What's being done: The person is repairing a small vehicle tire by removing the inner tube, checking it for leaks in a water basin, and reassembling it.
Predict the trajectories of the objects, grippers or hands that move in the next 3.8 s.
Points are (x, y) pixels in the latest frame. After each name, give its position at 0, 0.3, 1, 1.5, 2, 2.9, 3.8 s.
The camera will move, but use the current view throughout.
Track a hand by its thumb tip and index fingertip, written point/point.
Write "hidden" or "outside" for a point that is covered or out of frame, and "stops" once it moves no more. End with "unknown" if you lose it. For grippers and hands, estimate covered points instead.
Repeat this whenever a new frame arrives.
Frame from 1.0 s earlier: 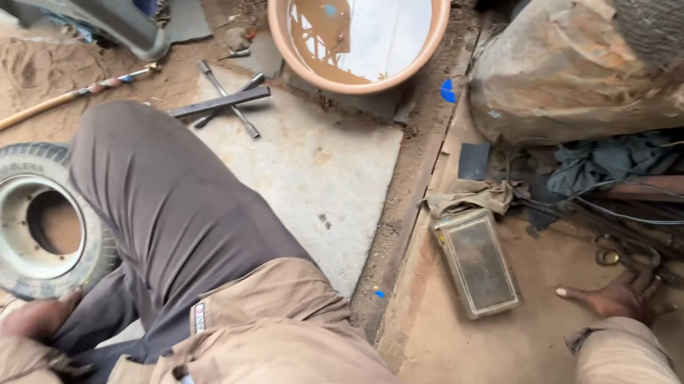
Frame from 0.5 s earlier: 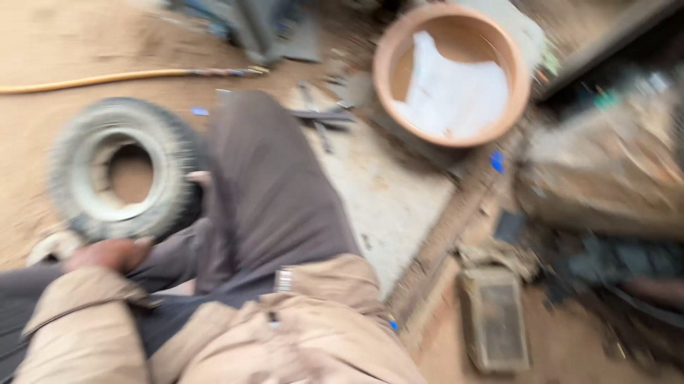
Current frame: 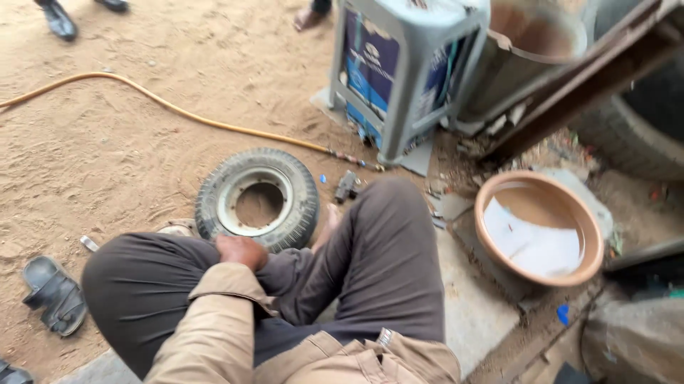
small tire with white rim: (258, 203) (246, 238) (234, 214) (246, 203) (242, 203) (235, 197) (236, 199)
metal pliers: hidden hidden (236, 190) (270, 215) (278, 209) (285, 235) (291, 243)
left hand: (257, 249)/(249, 246) (299, 202)/(290, 208) (227, 185)/(224, 200) (221, 188)/(195, 187) (224, 192)/(199, 172) (225, 190)/(194, 162) (221, 192)/(195, 168)
right hand: (612, 353)/(632, 358) (456, 200)/(466, 200) (248, 208)/(255, 178) (274, 220)/(287, 223) (278, 215)/(291, 223) (299, 248)/(306, 241) (297, 256)/(306, 246)

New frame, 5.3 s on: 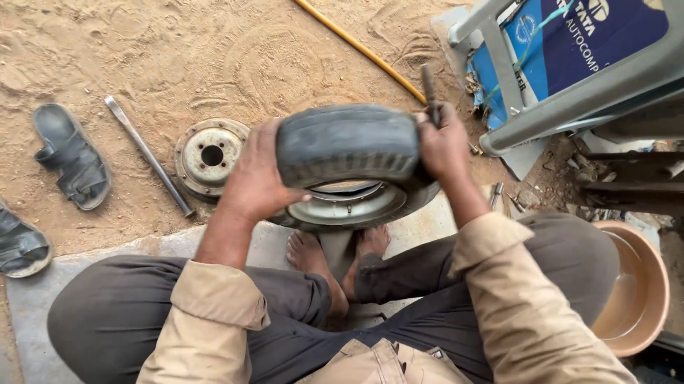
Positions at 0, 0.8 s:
small tire with white rim: (348, 165) (330, 162)
metal pliers: (430, 94) (403, 91)
left hand: (312, 193)/(278, 112) (341, 202)/(348, 222)
right hand: (417, 114)/(425, 116) (400, 114)/(409, 113)

